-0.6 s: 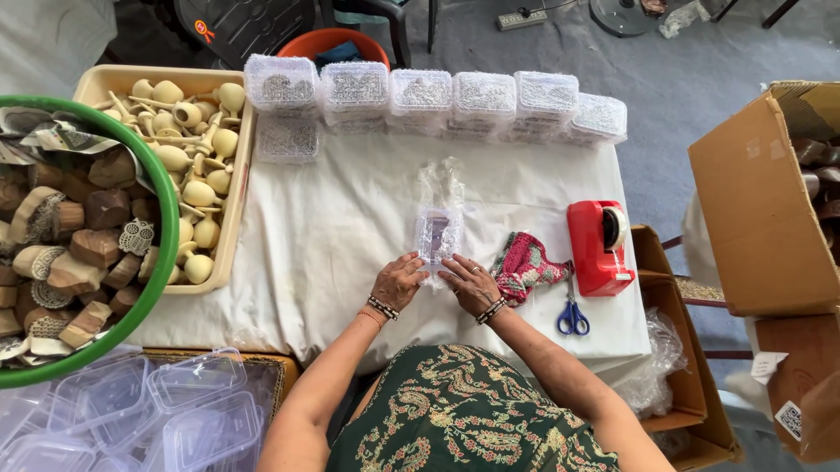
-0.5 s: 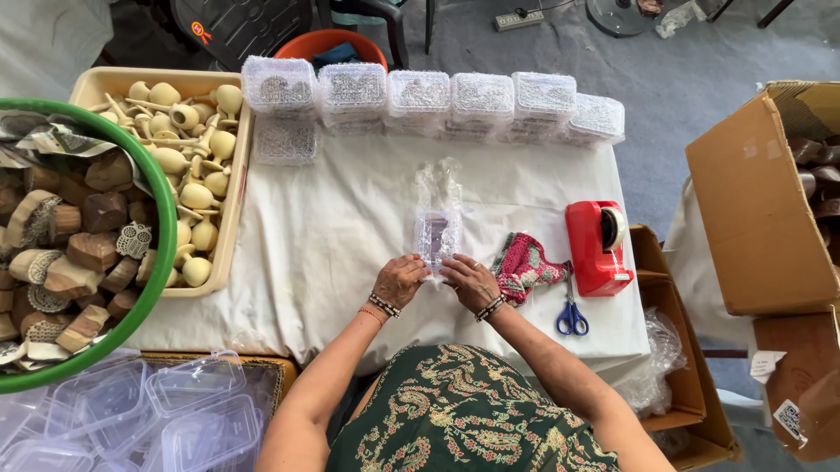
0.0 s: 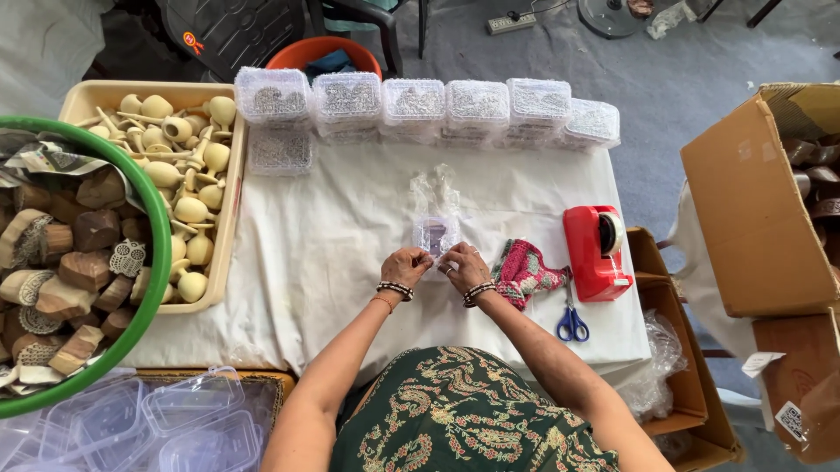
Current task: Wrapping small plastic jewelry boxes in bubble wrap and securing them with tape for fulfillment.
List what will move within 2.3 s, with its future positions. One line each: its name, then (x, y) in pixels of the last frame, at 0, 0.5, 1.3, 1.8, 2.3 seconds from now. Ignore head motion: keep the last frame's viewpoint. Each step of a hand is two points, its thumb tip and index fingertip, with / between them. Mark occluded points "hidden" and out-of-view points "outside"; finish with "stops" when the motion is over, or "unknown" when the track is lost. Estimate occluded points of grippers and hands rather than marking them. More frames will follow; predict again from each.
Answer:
left hand: (432, 261)/(427, 260) (440, 269)/(429, 260) (436, 271)/(413, 257) (433, 276)/(425, 277) (430, 275)/(423, 273)
right hand: (441, 267)/(443, 262) (443, 265)/(448, 259) (445, 271)/(463, 259) (444, 274)/(451, 275) (435, 278)/(447, 275)

